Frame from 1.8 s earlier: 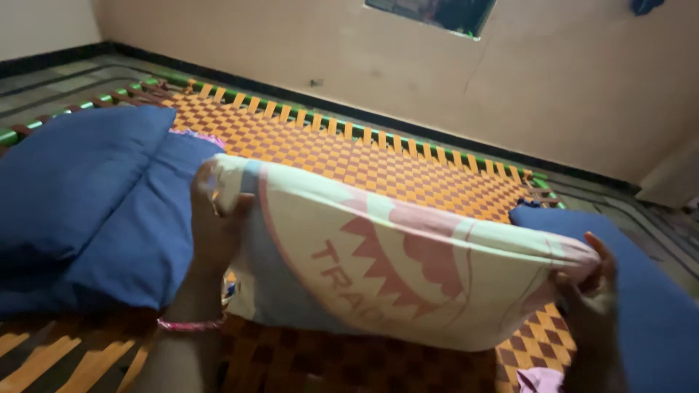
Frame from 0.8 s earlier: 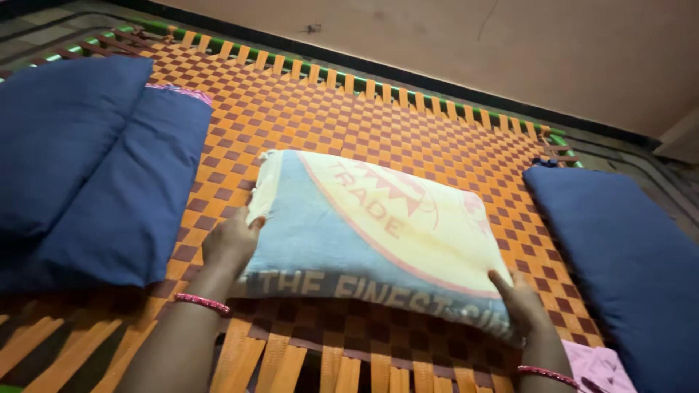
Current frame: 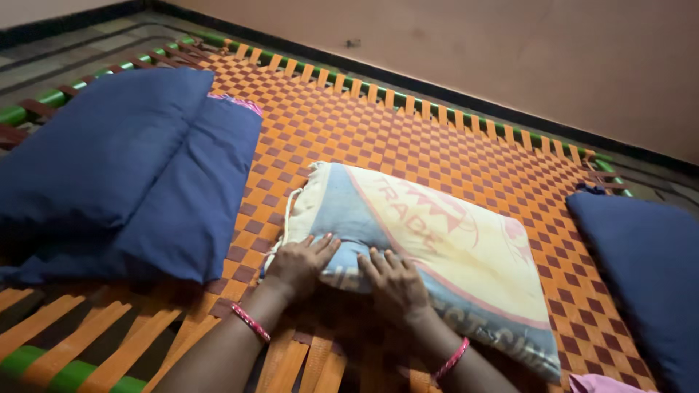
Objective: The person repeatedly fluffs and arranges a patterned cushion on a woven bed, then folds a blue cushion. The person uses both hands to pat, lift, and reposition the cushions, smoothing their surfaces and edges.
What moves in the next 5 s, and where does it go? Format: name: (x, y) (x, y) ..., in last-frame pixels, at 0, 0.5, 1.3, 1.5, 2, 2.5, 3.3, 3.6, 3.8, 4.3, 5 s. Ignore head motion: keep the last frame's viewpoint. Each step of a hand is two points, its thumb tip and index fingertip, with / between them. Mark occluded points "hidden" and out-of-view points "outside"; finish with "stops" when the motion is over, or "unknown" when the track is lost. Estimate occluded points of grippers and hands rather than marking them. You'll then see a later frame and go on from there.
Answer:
cream and blue printed cushion: (417, 253) (417, 249) (402, 250) (402, 242) (385, 240) (386, 246) (388, 249) (395, 239) (387, 241) (390, 236) (393, 246)
left hand: (316, 266)/(338, 240) (297, 255)/(317, 222) (404, 286)/(419, 259) (393, 284)/(406, 257) (460, 297)/(465, 278) (365, 315)/(380, 268) (389, 250)/(376, 215) (389, 261)/(374, 210) (382, 250)/(368, 215) (390, 249)/(375, 211) (386, 248)/(368, 213)
right hand: (374, 280)/(363, 252) (336, 261)/(327, 236) (430, 309)/(415, 280) (461, 324)/(451, 294) (498, 312)/(494, 291) (505, 344)/(505, 293) (475, 242)/(493, 227) (376, 274)/(368, 232) (387, 229)/(384, 200) (370, 218)/(354, 200) (365, 185)/(370, 169)

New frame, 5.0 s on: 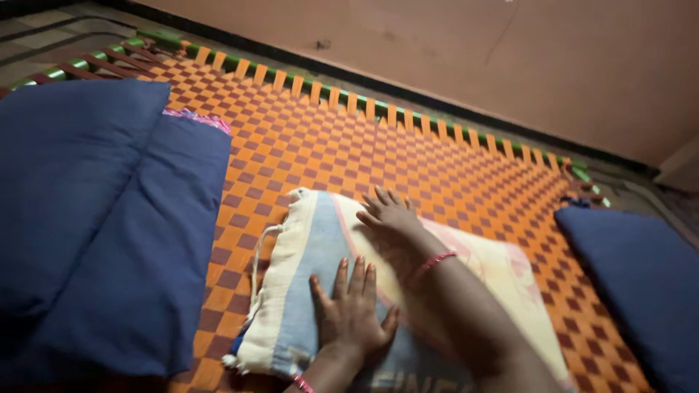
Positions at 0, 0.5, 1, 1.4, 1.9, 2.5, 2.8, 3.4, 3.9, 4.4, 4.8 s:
cream and blue printed cushion: (399, 300) (396, 303) (388, 303) (384, 300) (384, 303) (387, 294) (383, 295) (385, 295) (387, 294) (385, 285) (395, 292)
left hand: (393, 308)/(368, 263) (393, 313)/(368, 267) (386, 314)/(363, 268) (384, 310)/(370, 268) (383, 314)/(366, 270) (383, 307)/(369, 267) (378, 305)/(361, 266) (380, 306)/(367, 265) (377, 303)/(364, 264) (370, 295)/(361, 257) (352, 251)/(318, 223)
right hand: (360, 222)/(363, 202) (384, 288)/(367, 246) (393, 241)/(399, 224) (419, 292)/(416, 253) (470, 245)/(480, 231) (492, 275)/(497, 256) (525, 272)/(533, 257) (460, 361)/(472, 316) (532, 326)/(557, 300) (412, 271)/(421, 239) (500, 265)/(509, 263)

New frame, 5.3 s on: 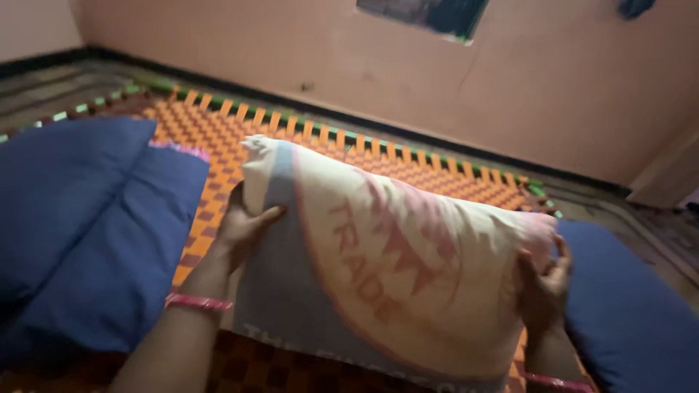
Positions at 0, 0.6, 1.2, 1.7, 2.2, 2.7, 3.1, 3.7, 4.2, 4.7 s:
cream and blue printed cushion: (382, 267) (393, 294) (384, 300) (381, 293) (377, 299) (367, 307) (384, 308) (379, 310) (382, 306) (364, 299)
left hand: (284, 207)/(263, 179) (356, 215)/(335, 167) (225, 151)/(211, 166) (191, 168)/(173, 155) (431, 270)/(396, 231) (412, 245)/(379, 239) (284, 209)/(248, 203) (279, 198)/(255, 195) (367, 218)/(325, 207) (475, 296)/(425, 256)
right hand: (525, 253)/(550, 236) (574, 269)/(566, 266) (583, 257)/(587, 249) (532, 262)/(541, 244) (460, 305)/(481, 235) (404, 301)/(428, 230) (391, 290)/(421, 238) (289, 266)/(321, 226) (458, 285)/(503, 261) (540, 278)/(555, 259)

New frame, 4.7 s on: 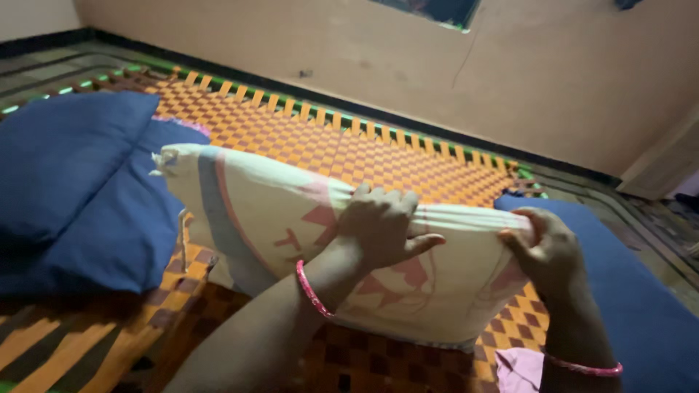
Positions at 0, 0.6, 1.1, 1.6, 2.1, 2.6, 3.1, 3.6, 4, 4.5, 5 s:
cream and blue printed cushion: (349, 251) (374, 251) (361, 227) (333, 257) (326, 258) (330, 251) (336, 252) (334, 245) (337, 245) (332, 247) (324, 247)
left hand: (441, 243)/(402, 212) (278, 207)/(228, 177) (250, 219)/(238, 210) (224, 224)/(208, 208) (315, 299)/(337, 259) (300, 300)/(333, 260) (227, 259)/(251, 232) (230, 278)/(255, 236) (237, 271)/(256, 235) (224, 282)/(240, 234) (349, 290)/(357, 266)
right hand: (497, 231)/(512, 218) (503, 270)/(500, 268) (458, 274)/(461, 280) (456, 284)/(467, 279) (339, 324)/(342, 273) (347, 310)/(340, 263) (300, 280)/(287, 254) (269, 284)/(258, 253) (273, 283)/(256, 258) (346, 285)/(332, 259) (385, 298)/(372, 272)

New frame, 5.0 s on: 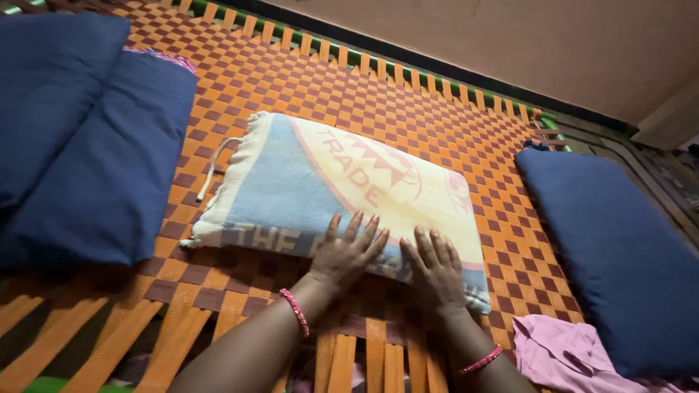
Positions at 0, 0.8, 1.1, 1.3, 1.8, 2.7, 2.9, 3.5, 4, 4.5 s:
cream and blue printed cushion: (349, 205) (355, 197) (345, 204) (339, 200) (338, 202) (416, 182) (412, 194) (413, 216) (424, 210) (424, 198)
left hand: (376, 253)/(387, 228) (368, 250)/(386, 229) (429, 279)/(432, 237) (451, 295)/(458, 249) (446, 301)/(455, 259) (430, 116)/(411, 86) (394, 103)/(356, 110) (309, 99)/(280, 115) (400, 146)/(364, 131) (285, 112)/(256, 85)
right hand: (413, 262)/(402, 235) (464, 303)/(458, 266) (478, 232)/(487, 224) (475, 212)/(462, 221) (470, 202)/(460, 204) (610, 215)/(607, 202) (612, 195)/(626, 180) (485, 185)/(518, 148) (365, 181)/(384, 136) (405, 172)/(433, 146)

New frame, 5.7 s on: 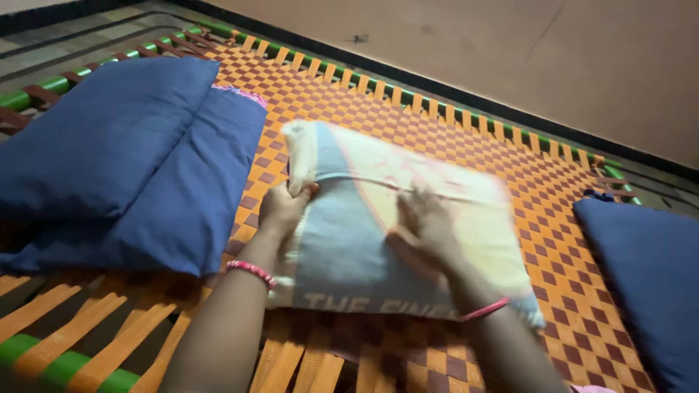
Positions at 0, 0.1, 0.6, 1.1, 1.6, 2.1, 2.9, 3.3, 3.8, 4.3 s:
cream and blue printed cushion: (399, 227) (393, 235) (389, 233) (374, 234) (379, 232) (370, 237) (373, 240) (379, 228) (371, 232) (375, 222)
left hand: (316, 190)/(300, 194) (300, 194)/(284, 198) (360, 219)/(346, 198) (364, 230)/(348, 201) (362, 236)/(346, 202) (358, 230)/(343, 199) (358, 231)/(344, 198) (356, 229)/(339, 199) (359, 231)/(344, 197) (351, 226)/(339, 193)
right hand: (389, 224)/(399, 190) (373, 244)/(383, 209) (354, 265)/(350, 245) (470, 219)/(482, 212) (359, 239)/(353, 205) (463, 197)/(473, 193) (474, 205)/(474, 206) (383, 249)/(382, 221) (485, 269)/(499, 250) (350, 258)/(356, 218)

